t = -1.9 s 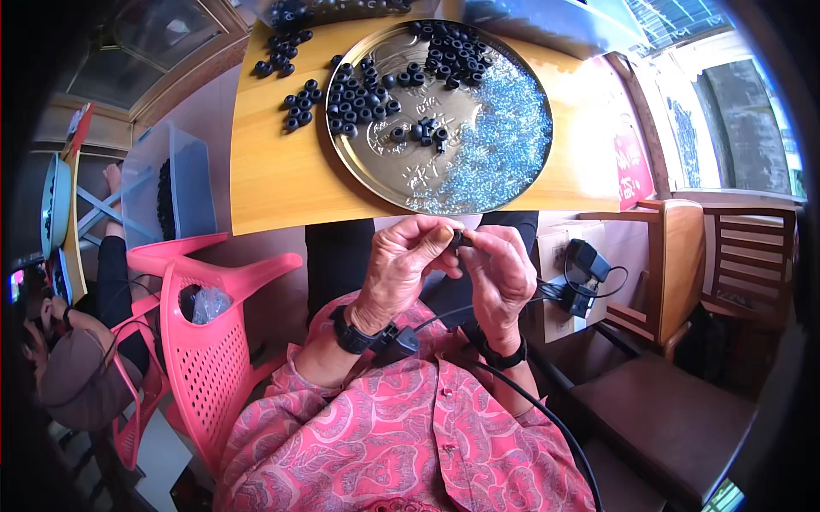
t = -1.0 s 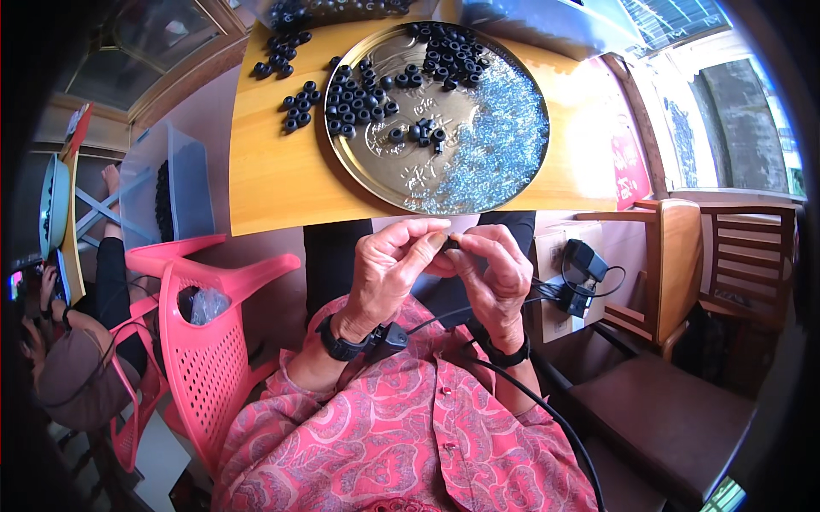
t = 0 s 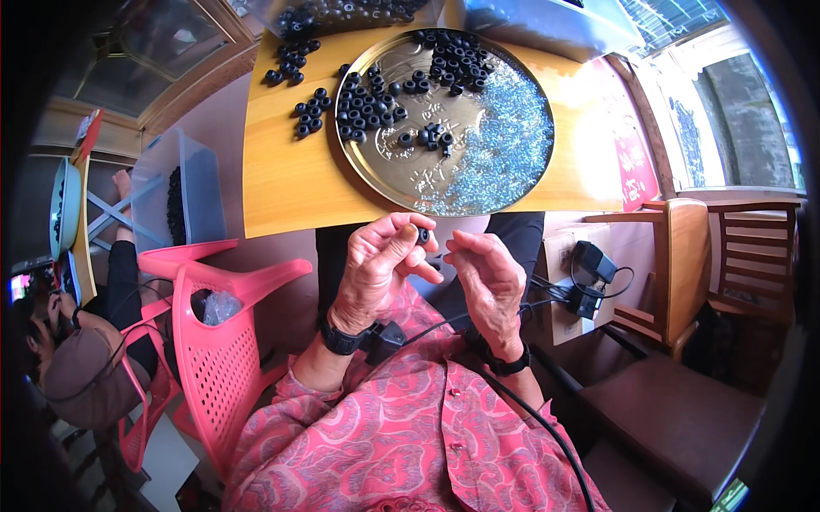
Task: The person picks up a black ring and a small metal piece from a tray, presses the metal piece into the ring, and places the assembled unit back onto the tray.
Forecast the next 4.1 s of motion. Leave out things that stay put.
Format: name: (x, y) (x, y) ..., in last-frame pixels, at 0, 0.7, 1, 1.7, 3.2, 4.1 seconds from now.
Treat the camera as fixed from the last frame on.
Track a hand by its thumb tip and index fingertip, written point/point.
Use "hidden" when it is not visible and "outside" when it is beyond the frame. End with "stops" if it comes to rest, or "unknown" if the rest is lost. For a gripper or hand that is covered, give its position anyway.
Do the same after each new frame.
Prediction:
left hand: (406, 225)/(429, 223) (413, 229)/(439, 223) (398, 198)/(409, 194) outside (332, 49)/(331, 37) outside
right hand: (456, 256)/(457, 236) (420, 254)/(428, 201) (439, 249)/(441, 216) (473, 253)/(468, 241) (474, 255)/(469, 245) (471, 258)/(467, 250)

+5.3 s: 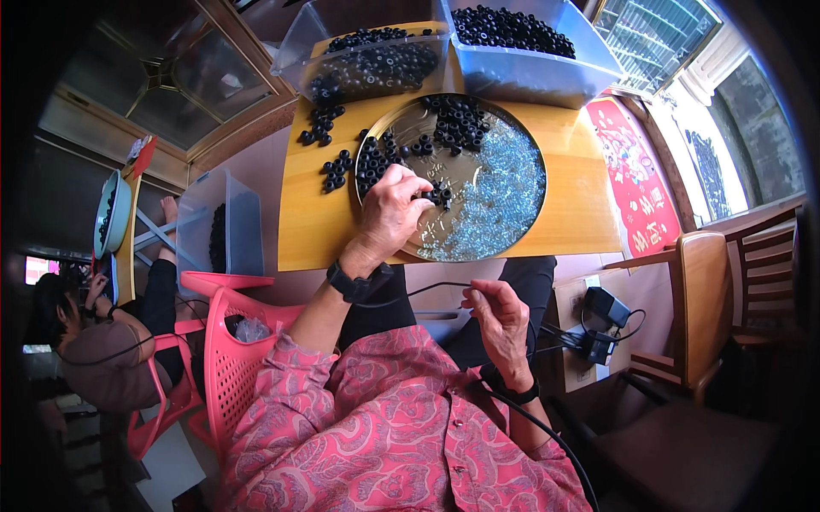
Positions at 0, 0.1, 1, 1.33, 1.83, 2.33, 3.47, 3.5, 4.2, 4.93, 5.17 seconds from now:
black plastic ring: hidden (428, 197) (397, 242) (397, 252) (396, 260) hidden hidden hidden (440, 256) stops
tiny shiny bluish piece: hidden hidden hidden hidden hidden hidden (484, 218) (484, 219) (447, 252) hidden hidden
left hand: (424, 200)/(428, 187) (424, 204)/(428, 192) (385, 245)/(396, 226) (384, 252)/(396, 238) (384, 259)/(395, 249) unknown
right hand: (474, 295)/(473, 284) (474, 293)/(473, 283) (455, 274)/(459, 263) (454, 264)/(455, 253) (468, 236)/(468, 224) (461, 225)/(467, 223) (487, 223)/(490, 215) (488, 222)/(490, 216) (456, 254)/(455, 245) (474, 242)/(475, 235) (477, 239)/(483, 235)

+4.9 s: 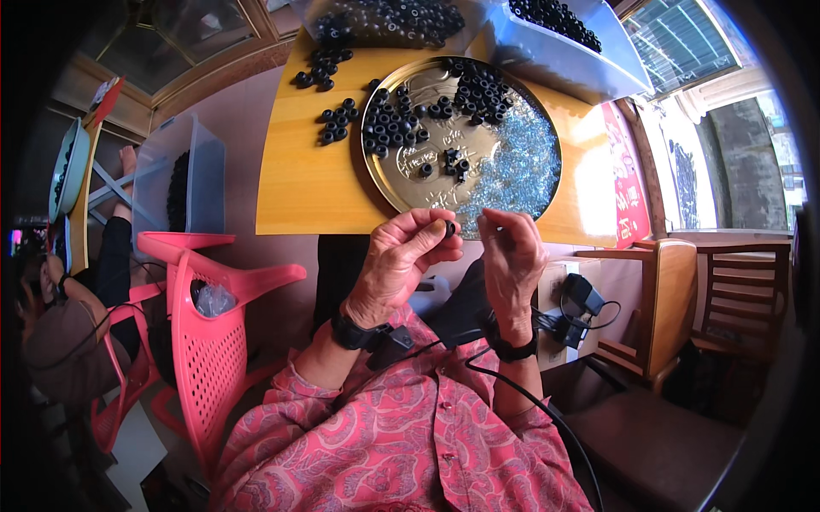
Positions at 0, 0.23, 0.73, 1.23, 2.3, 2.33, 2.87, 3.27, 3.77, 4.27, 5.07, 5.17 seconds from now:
black plastic ring: (450, 229) (449, 230) (450, 230) (450, 229) (452, 238) (451, 238) (438, 243) (434, 243) (431, 243) (444, 241) (471, 244) (474, 245)
small black insert: hidden hidden hidden hidden hidden hidden hidden hidden hidden (482, 184) (482, 231) (483, 233)
tiny shiny bluish piece: hidden hidden hidden (493, 194) (456, 235) (455, 235) (439, 243) (434, 243) (432, 243) (445, 241) (471, 245) (474, 246)
left hand: (435, 225)/(447, 215) (435, 225)/(449, 215) (434, 225)/(448, 215) (436, 225)/(449, 216) (439, 232)/(452, 222) (438, 232)/(450, 223) (424, 236)/(439, 227) (421, 236)/(435, 229) (417, 237)/(432, 228) (430, 235)/(443, 226) unknown
right hand: (487, 221)/(491, 214) (490, 218)/(497, 215) (481, 201)/(485, 192) (498, 202)/(500, 196) (462, 243)/(466, 236) (461, 245)/(465, 238) (466, 226)/(467, 226) (477, 187)/(478, 184) (472, 181)/(479, 174) (483, 195)/(485, 187) (484, 241)/(485, 218) unknown

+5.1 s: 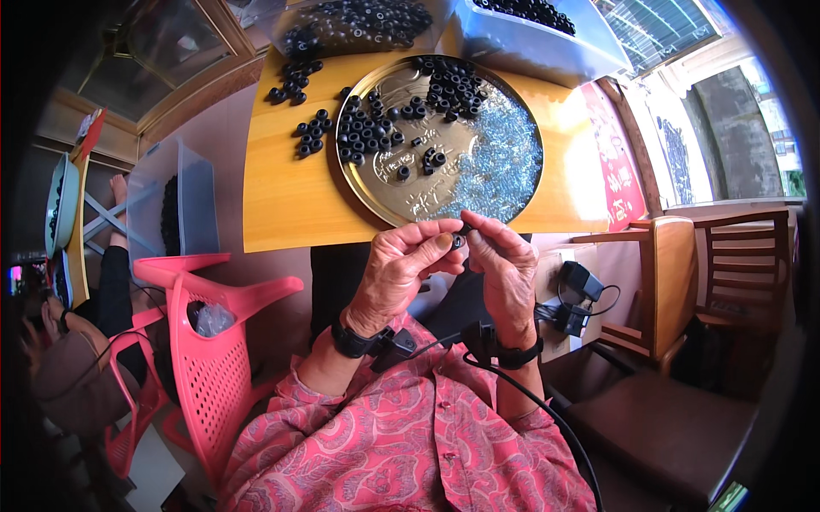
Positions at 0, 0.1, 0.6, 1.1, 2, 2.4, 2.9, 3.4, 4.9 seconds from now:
black plastic ring: (454, 242) (458, 242) (458, 248) (461, 249) (460, 248) (461, 249) (459, 252) (459, 253) (435, 254)
small black insert: (465, 228) (466, 230) (472, 240) (478, 244) (474, 247) (472, 248) (469, 250) (467, 253) hidden

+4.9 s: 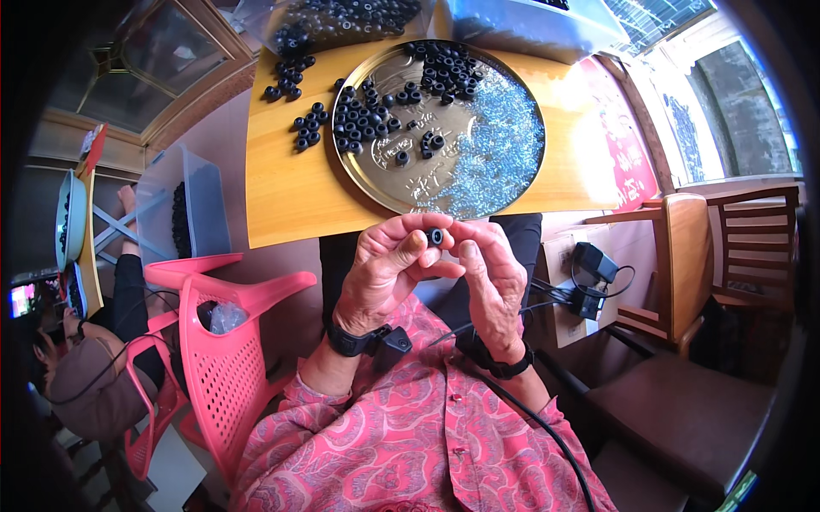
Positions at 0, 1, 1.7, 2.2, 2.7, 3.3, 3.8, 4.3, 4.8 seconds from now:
left hand: (416, 232)/(443, 217) (412, 237)/(436, 219) (412, 225)/(435, 213) (335, 31)/(351, 36) outside (403, 121)/(402, 116) (437, 146)/(432, 135) (427, 135)/(423, 131) (446, 151)/(443, 141)
right hand: (462, 247)/(455, 228) (455, 250)/(450, 222) (407, 265)/(433, 203) (455, 247)/(455, 227) (463, 250)/(461, 237) (458, 246)/(458, 235) (455, 247)/(456, 237) (448, 240)/(450, 229) (453, 246)/(454, 235)

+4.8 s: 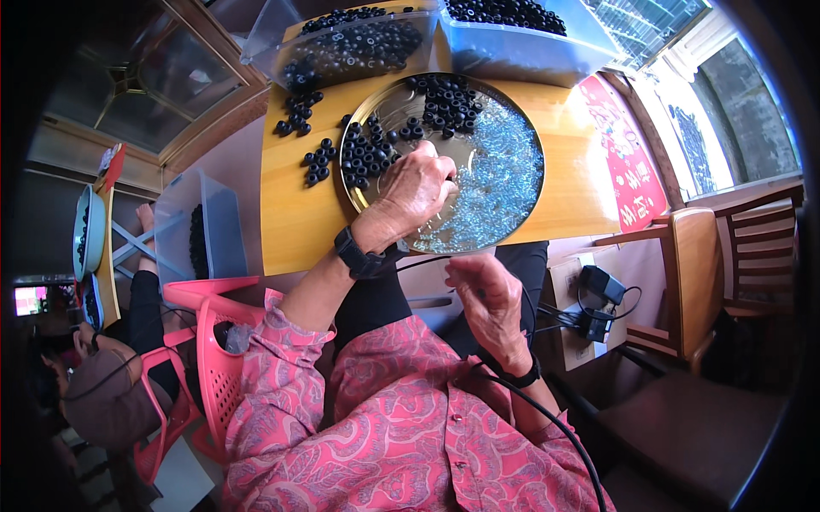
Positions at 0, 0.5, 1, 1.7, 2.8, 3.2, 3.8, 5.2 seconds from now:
black plastic ring: hidden (430, 191) (432, 241) (431, 250) (436, 255) (436, 256) (436, 256) (444, 245)
left hand: (449, 184)/(447, 174) (421, 186)/(434, 176) (418, 235)/(435, 227) (419, 244)/(434, 237) (424, 250)/(440, 243) unknown
right hand: (456, 276)/(457, 265) (487, 225)/(488, 216) (491, 196)/(492, 194) (473, 172)/(476, 167) (480, 194)/(479, 187) (478, 177)/(475, 171) (482, 178)/(486, 173) (481, 196)/(482, 195)

